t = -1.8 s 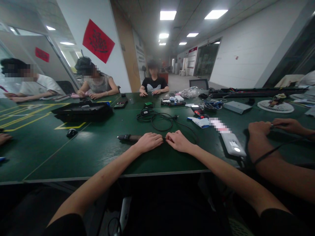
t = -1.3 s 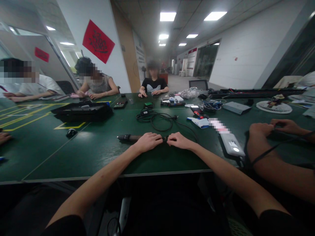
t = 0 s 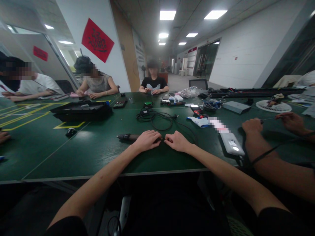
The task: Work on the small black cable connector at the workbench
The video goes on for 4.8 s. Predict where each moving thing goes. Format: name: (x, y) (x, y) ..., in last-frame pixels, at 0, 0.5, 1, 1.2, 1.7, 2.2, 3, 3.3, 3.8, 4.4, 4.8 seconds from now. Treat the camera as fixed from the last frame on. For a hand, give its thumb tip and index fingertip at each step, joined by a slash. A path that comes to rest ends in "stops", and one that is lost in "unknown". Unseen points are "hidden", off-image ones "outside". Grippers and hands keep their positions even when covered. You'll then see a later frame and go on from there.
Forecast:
left hand: (160, 142)/(160, 138) (161, 142)/(167, 135) (161, 141)/(167, 134) (161, 142)/(168, 135) (161, 142)/(167, 134) (161, 142)/(169, 135) (161, 141)/(168, 132) (161, 141)/(168, 133) (163, 142)/(170, 137) (161, 142)/(166, 137) (161, 141)/(160, 139)

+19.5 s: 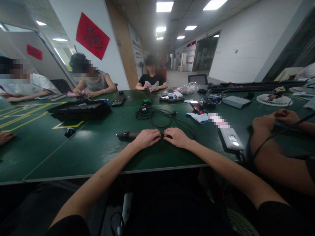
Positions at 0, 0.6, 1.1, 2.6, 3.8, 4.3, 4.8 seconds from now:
left hand: (160, 138)/(161, 137) (160, 138)/(160, 136) (160, 139)/(161, 136) (160, 139)/(166, 133) stops

